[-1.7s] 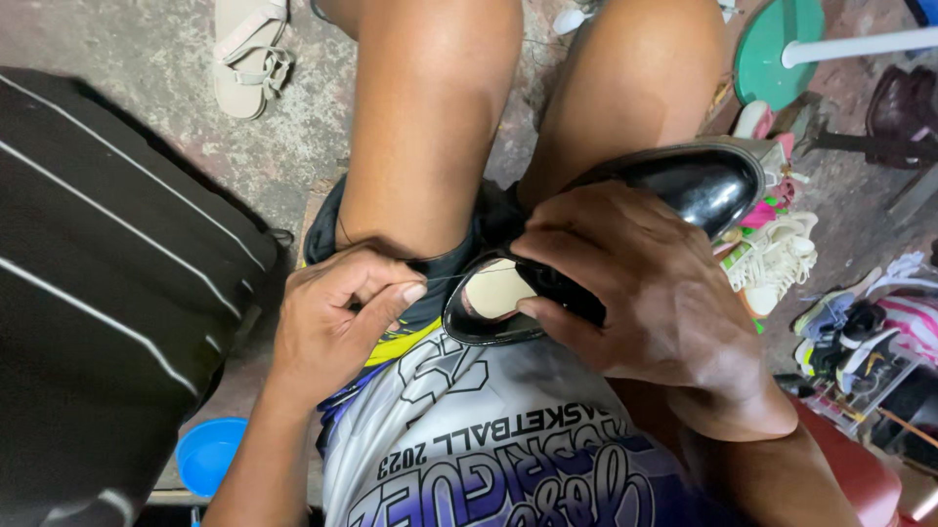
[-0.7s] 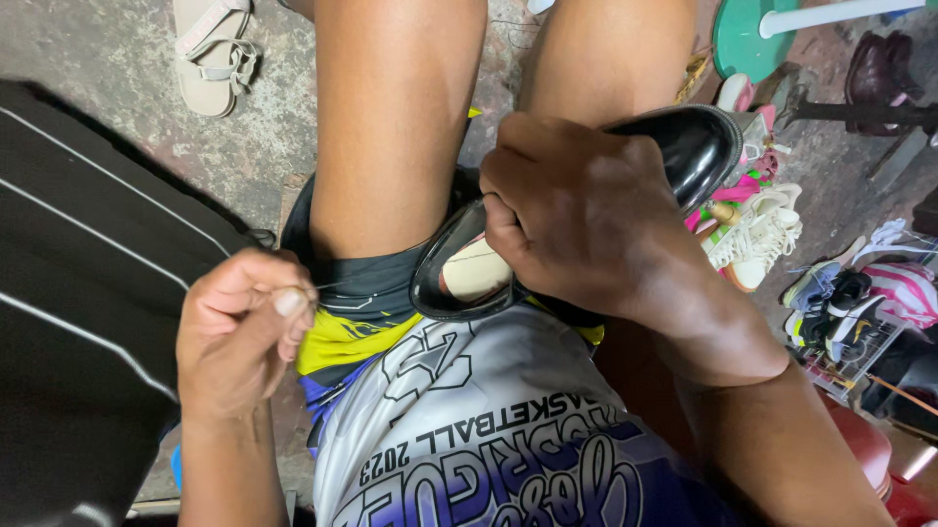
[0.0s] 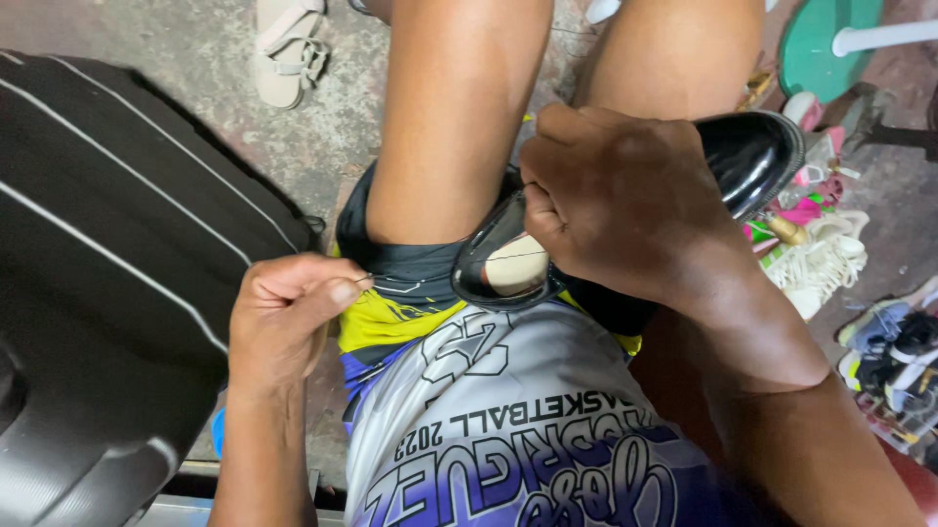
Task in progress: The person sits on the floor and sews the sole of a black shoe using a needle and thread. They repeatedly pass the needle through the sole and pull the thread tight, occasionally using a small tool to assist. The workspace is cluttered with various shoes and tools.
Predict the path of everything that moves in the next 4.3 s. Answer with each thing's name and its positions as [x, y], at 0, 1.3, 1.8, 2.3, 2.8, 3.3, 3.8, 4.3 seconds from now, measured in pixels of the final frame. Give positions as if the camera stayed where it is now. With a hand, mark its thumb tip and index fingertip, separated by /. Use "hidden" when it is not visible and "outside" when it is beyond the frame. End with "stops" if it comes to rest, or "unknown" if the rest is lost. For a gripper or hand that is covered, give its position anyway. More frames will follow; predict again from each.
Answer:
black lace-up shoe: [682, 168] [669, 177] [628, 203] [566, 219] [570, 216] [607, 238] [581, 250] [571, 234]
black sewing thread: [432, 269] [501, 258] hidden hidden hidden hidden hidden hidden
left hand: [347, 287]/[350, 275] [445, 291]/[457, 291] [528, 276]/[535, 249] [563, 241]/[573, 223] [555, 252]/[576, 229] [584, 274]/[622, 225] [560, 291]/[591, 263] [549, 288]/[578, 263]
right hand: [534, 193]/[552, 182] [553, 205]/[566, 202] [539, 269]/[546, 238] [794, 249]/[761, 216] [725, 236]/[722, 224] [756, 269]/[761, 253] [744, 267]/[741, 255] [736, 257]/[732, 248]

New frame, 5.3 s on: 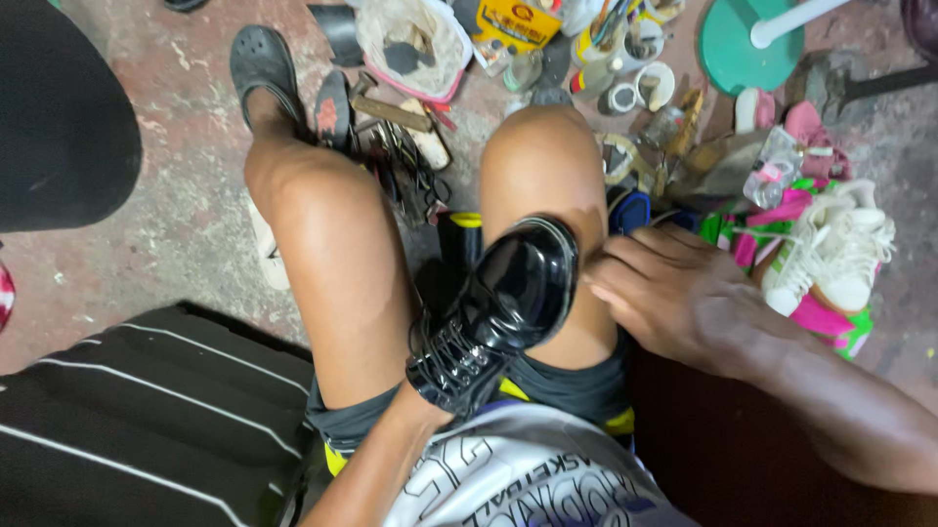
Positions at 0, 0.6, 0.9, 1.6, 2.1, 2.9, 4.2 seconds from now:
black lace-up shoe: [495, 310] [469, 326] [451, 330] [518, 261] [572, 299] [569, 322] [523, 288]
wooden-handled stitching awl: hidden [578, 274] [636, 234] [618, 238] [615, 247] [583, 257] hidden
black sewing thread: hidden hidden [572, 251] [585, 228] [580, 235] [588, 230] [535, 286]
left hand: [509, 328]/[512, 304] [470, 349]/[479, 320] [406, 397]/[424, 363] [577, 260]/[581, 232] [547, 253]/[563, 215] [583, 228]/[579, 215] [612, 312]/[579, 149]
right hand: [599, 292]/[589, 270] [571, 300]/[635, 259] [602, 250]/[664, 233] [588, 257]/[647, 236] [593, 274]/[602, 260] [589, 266]/[602, 255] [838, 166]/[877, 163]

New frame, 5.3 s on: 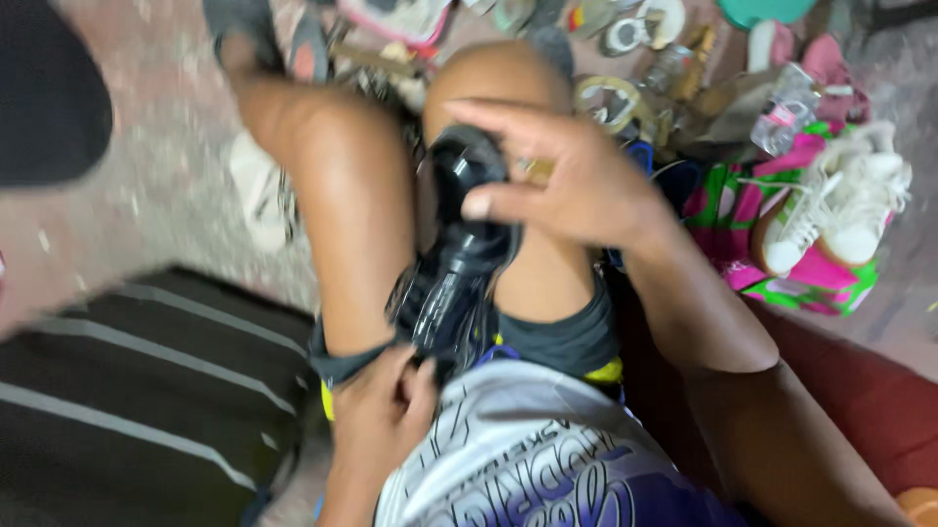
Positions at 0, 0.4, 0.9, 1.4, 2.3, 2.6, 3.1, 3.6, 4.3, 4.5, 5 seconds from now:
black lace-up shoe: [462, 249] [465, 247] [469, 247] [477, 256] [453, 275] [446, 272] [480, 310] [479, 293] [461, 274] [443, 295] [443, 293]
wooden-handled stitching awl: [535, 171] [540, 171] [538, 173] [556, 177] [560, 204] [516, 179] [516, 235] [563, 219] [634, 194] [728, 187] [674, 198]
black sewing thread: hidden hidden hidden hidden hidden [470, 166] [572, 144] [565, 161] [555, 186] [602, 188] [560, 181]
left hand: [414, 371]/[413, 360] [390, 363]/[385, 383] [318, 387]/[326, 402] [421, 338]/[385, 326] [391, 350]/[397, 366] [395, 364]/[384, 374] [446, 372]/[439, 382] [377, 350]/[378, 352] [472, 275]/[433, 123] [328, 249]/[411, 126] [289, 199]/[416, 170]
right hand: [487, 211]/[467, 111] [501, 230]/[490, 122] [500, 218]/[507, 132] [511, 213]/[511, 128] [510, 248]/[505, 136] [485, 245]/[498, 192] [476, 241]/[498, 240] [531, 175]/[541, 188] [648, 151]/[622, 153] [762, 135]/[715, 151] [645, 197]/[638, 166]

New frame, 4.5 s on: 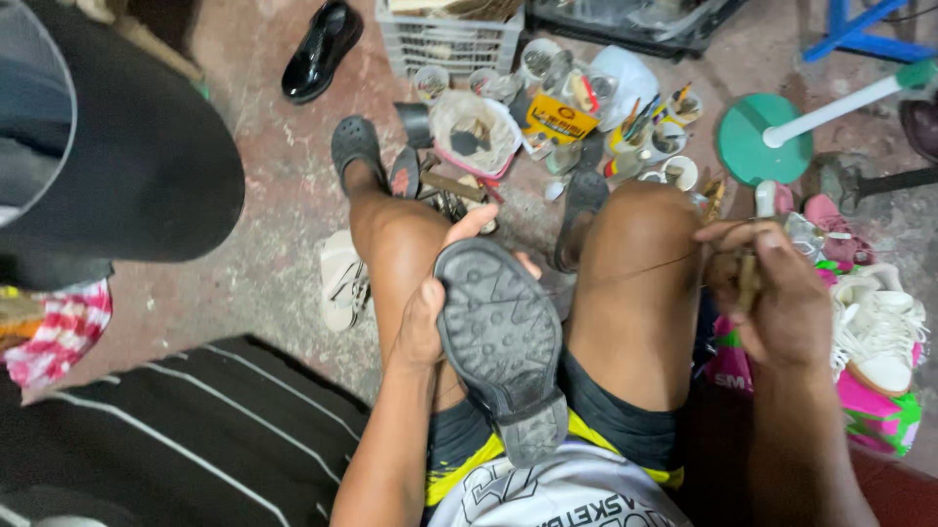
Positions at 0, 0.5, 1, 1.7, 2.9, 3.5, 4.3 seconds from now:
black lace-up shoe: [501, 344] [499, 344] [490, 362] [504, 346] [525, 315] [532, 309] [560, 313]
wooden-handled stitching awl: [747, 274] [695, 274] [451, 342] [478, 329] [528, 311] [553, 308] [598, 324]
black sewing thread: [638, 271] [607, 257] [623, 256] [607, 238] [597, 214] [588, 204] [578, 229]
left hand: [430, 288]/[490, 210] [397, 254]/[490, 241] [400, 278]/[500, 263] [438, 280]/[515, 258] [508, 275]/[539, 242] [566, 278]/[562, 243] [579, 345]/[566, 238]
right hand: [772, 233]/[734, 244] [674, 272]/[668, 248] [519, 354]/[483, 331] [541, 371]/[497, 328] [570, 348]/[543, 309] [605, 334]/[573, 304] [653, 370]/[616, 327]

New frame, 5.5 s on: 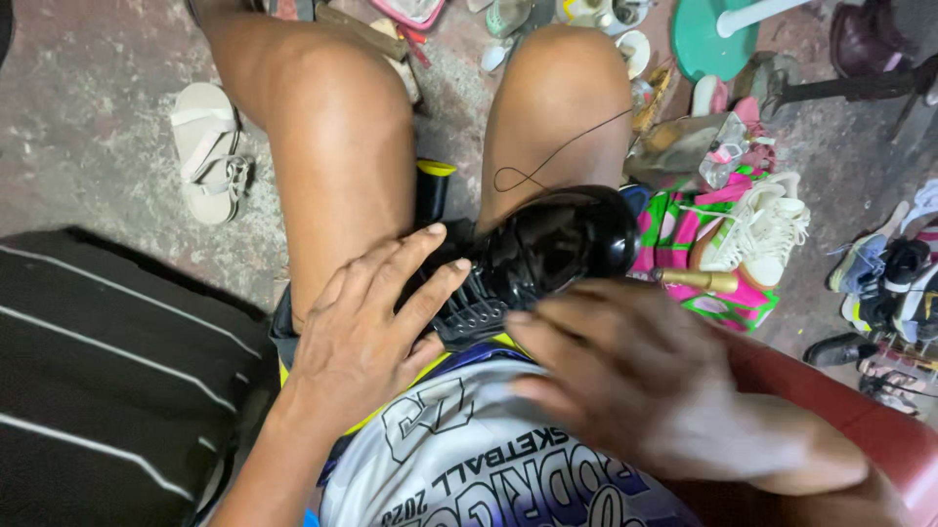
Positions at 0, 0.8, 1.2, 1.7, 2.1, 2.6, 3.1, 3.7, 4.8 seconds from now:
black lace-up shoe: [520, 263] [527, 266] [516, 256] [513, 252] [521, 248] [523, 233] [537, 266] [489, 268] [496, 249]
wooden-handled stitching awl: [692, 278] [692, 278] [692, 278] [692, 278] [692, 278] [692, 278] [692, 278] [646, 258] hidden
black sewing thread: [557, 151] [557, 151] [341, 291] [286, 301] [290, 325] [306, 333] [532, 158] [543, 155] [589, 148]
left hand: [438, 342]/[458, 260] [397, 337]/[389, 269] [311, 320]/[300, 300] [436, 320]/[420, 312] [405, 378]/[412, 385] [448, 327]/[443, 324] [471, 336]/[484, 311] [477, 302]/[495, 275] [481, 284]/[506, 249]
right hand: [525, 384]/[531, 313] [530, 299]/[543, 266] [508, 288]/[519, 262] [503, 285]/[513, 261] [493, 293]/[500, 272] [468, 318]/[480, 299] [475, 344]/[479, 321] [638, 269]/[615, 249] [637, 248]/[628, 233]

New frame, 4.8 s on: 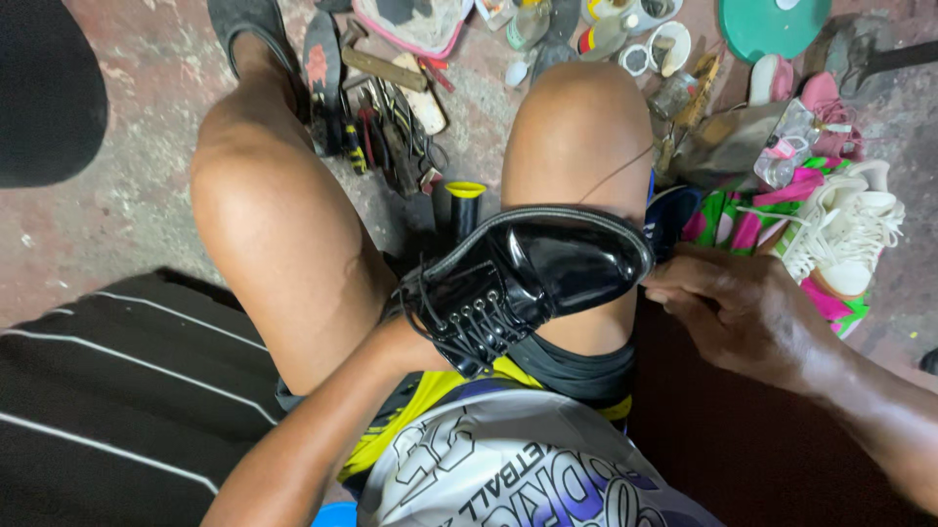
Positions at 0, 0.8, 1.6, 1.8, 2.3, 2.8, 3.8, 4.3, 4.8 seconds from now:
black lace-up shoe: [520, 285] [521, 279] [485, 300] [477, 307] [446, 315] [552, 309] [565, 309] [582, 281] [564, 265]
wooden-handled stitching awl: hidden hidden hidden hidden [674, 237] [677, 249] [683, 273] [665, 237] [700, 278]
black sewing thread: [616, 173] [620, 177] [577, 168] [595, 171] [601, 239] [598, 246] [645, 287] [628, 258] [633, 307]
left hand: [506, 323]/[529, 288] [511, 324]/[533, 284] [486, 312]/[497, 282] [467, 314]/[477, 287] [410, 390]/[422, 364] [514, 344]/[505, 307] [621, 296]/[645, 239] [648, 282]/[698, 205] [659, 329]/[697, 196]
right hand: [662, 289]/[651, 274] [664, 288]/[647, 272] [619, 297]/[616, 274] [597, 307]/[621, 274] [651, 259]/[707, 243] [633, 264]/[696, 255] [651, 297]/[651, 293] [669, 257]/[659, 267] [650, 311]/[648, 291]

